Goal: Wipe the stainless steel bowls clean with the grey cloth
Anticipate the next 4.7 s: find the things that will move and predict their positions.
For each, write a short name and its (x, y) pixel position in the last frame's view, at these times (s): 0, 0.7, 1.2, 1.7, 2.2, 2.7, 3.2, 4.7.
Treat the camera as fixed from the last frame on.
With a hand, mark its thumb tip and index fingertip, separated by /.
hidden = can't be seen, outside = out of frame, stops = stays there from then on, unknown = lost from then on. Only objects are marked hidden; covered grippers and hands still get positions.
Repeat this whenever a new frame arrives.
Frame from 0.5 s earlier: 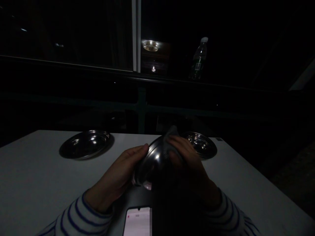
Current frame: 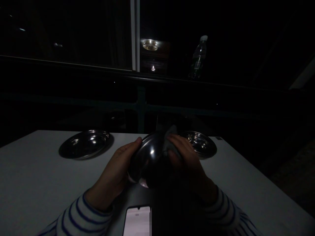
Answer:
stainless steel bowl: (151, 160) (153, 169) (154, 161) (150, 162) (151, 163) (151, 163) (155, 165) hidden
grey cloth: (171, 140) (166, 140) (171, 138) (168, 138) (168, 138) (168, 137) (171, 137) (164, 145)
left hand: (147, 141)/(150, 152) (150, 145)/(155, 153) (143, 141)/(148, 146) (142, 140)/(146, 149) (141, 140)/(145, 148) (139, 141)/(144, 146) (138, 141)/(143, 144) unknown
right hand: (169, 154)/(165, 140) (152, 176)/(148, 156) (178, 151)/(166, 137) (169, 157)/(161, 140) (170, 155)/(163, 139) (170, 155)/(163, 138) (176, 145)/(170, 132) (159, 173)/(151, 163)

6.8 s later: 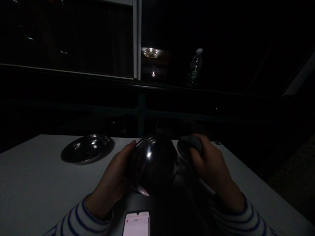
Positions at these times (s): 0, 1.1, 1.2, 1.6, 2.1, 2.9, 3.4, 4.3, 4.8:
stainless steel bowl: (153, 165) (152, 169) (153, 169) (152, 169) (152, 168) (155, 169) (156, 173) stops
grey cloth: (188, 146) (165, 151) (165, 151) (163, 158) (163, 155) (173, 151) (161, 162) (171, 155) (164, 160)
left hand: (138, 144)/(144, 150) (143, 146)/(147, 154) (144, 146)/(148, 155) (142, 147)/(145, 152) (141, 147)/(145, 151) (143, 148)/(146, 152) (145, 150)/(149, 155) stops
right hand: (191, 146)/(187, 137) (164, 162)/(158, 148) (166, 161)/(159, 149) (160, 171)/(154, 155) (162, 165)/(157, 154) (169, 161)/(164, 150) (161, 171)/(157, 165) (164, 166)/(162, 159) (156, 173)/(153, 163)

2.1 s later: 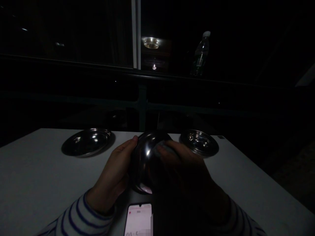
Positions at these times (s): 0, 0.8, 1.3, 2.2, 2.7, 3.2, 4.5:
stainless steel bowl: (154, 162) (157, 163) (158, 166) (158, 167) (157, 167) (153, 154) (151, 149)
grey cloth: (166, 149) (176, 144) (163, 156) (174, 149) (166, 153) (145, 168) (142, 165)
left hand: (142, 140)/(146, 144) (144, 142)/(147, 146) (146, 143)/(150, 148) (148, 144)/(151, 149) (147, 145)/(150, 150) (137, 140)/(142, 141) (128, 136)/(135, 135)
right hand: (164, 159)/(159, 147) (172, 154)/(167, 144) (163, 165)/(159, 158) (167, 160)/(164, 152) (158, 167)/(155, 157) (156, 179)/(146, 167) (152, 178)/(142, 168)

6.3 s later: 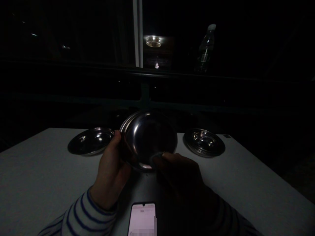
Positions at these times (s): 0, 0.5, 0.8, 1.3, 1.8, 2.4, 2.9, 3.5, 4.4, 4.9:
stainless steel bowl: (149, 142) (144, 139) (146, 139) (147, 139) (148, 139) (148, 139) (151, 142) (150, 141) (157, 152) (162, 158)
grey cloth: (157, 159) (162, 155) (164, 154) (162, 155) (159, 161) (168, 153) (176, 140) (170, 149) (179, 139) (182, 141)
right hand: (159, 172)/(154, 159) (163, 168)/(159, 158) (166, 166)/(162, 158) (165, 166)/(161, 160) (162, 168)/(157, 162) (169, 162)/(166, 150) (176, 151)/(173, 142) (174, 155)/(171, 147) (183, 144)/(178, 137) (181, 145)/(175, 138)

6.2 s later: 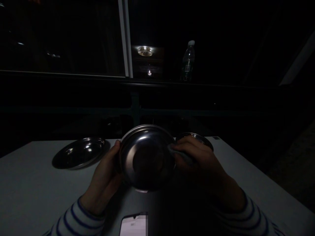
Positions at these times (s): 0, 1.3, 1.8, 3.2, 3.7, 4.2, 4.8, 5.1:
stainless steel bowl: (148, 158) (154, 173) (153, 171) (149, 160) (139, 153) (145, 156) (136, 149) (135, 149)
grey cloth: (176, 151) (153, 165) (140, 175) (135, 177) (140, 170) (136, 177) (149, 165) (151, 164)
left hand: (125, 144)/(131, 146) (138, 152)/(142, 156) (138, 152)/(141, 155) (125, 147)/(130, 150) (119, 145)/(125, 144) (118, 145)/(125, 144) (110, 144)/(118, 140) (111, 144)/(118, 141)
right hand: (176, 154)/(170, 148) (151, 176)/(150, 174) (147, 181)/(146, 179) (143, 188)/(135, 174) (145, 184)/(137, 172) (146, 182)/(139, 172) (150, 179)/(145, 171) (151, 178)/(147, 170)

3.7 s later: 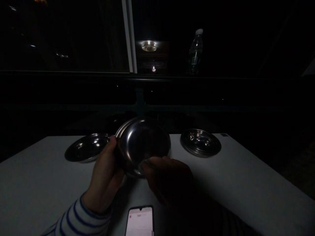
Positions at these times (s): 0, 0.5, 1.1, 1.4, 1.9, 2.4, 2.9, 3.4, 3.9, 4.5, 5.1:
stainless steel bowl: (144, 147) (149, 151) (140, 144) (140, 144) (142, 145) (141, 145) (143, 147) (141, 145) (146, 150) (150, 154) (158, 165)
grey cloth: (145, 165) (140, 171) (154, 159) (155, 159) (153, 160) (151, 162) (165, 148) (157, 156) (167, 145) (172, 148) (168, 147)
left hand: (123, 139)/(129, 139) (123, 139)/(129, 139) (115, 138)/(123, 135) (116, 138)/(123, 136) (115, 138)/(123, 134) (116, 137)/(123, 135) (117, 138)/(124, 136) (118, 138)/(123, 137) (122, 137)/(128, 138) (128, 141)/(133, 142) (140, 145)/(141, 150)
right hand: (149, 178)/(141, 166) (150, 176)/(143, 166) (154, 173)/(149, 165) (156, 172)/(151, 164) (159, 169)/(154, 162) (158, 169)/(154, 164) (164, 160)/(160, 153) (162, 161)/(158, 154) (168, 152)/(164, 146) (173, 151)/(168, 147) (171, 151)/(166, 145)

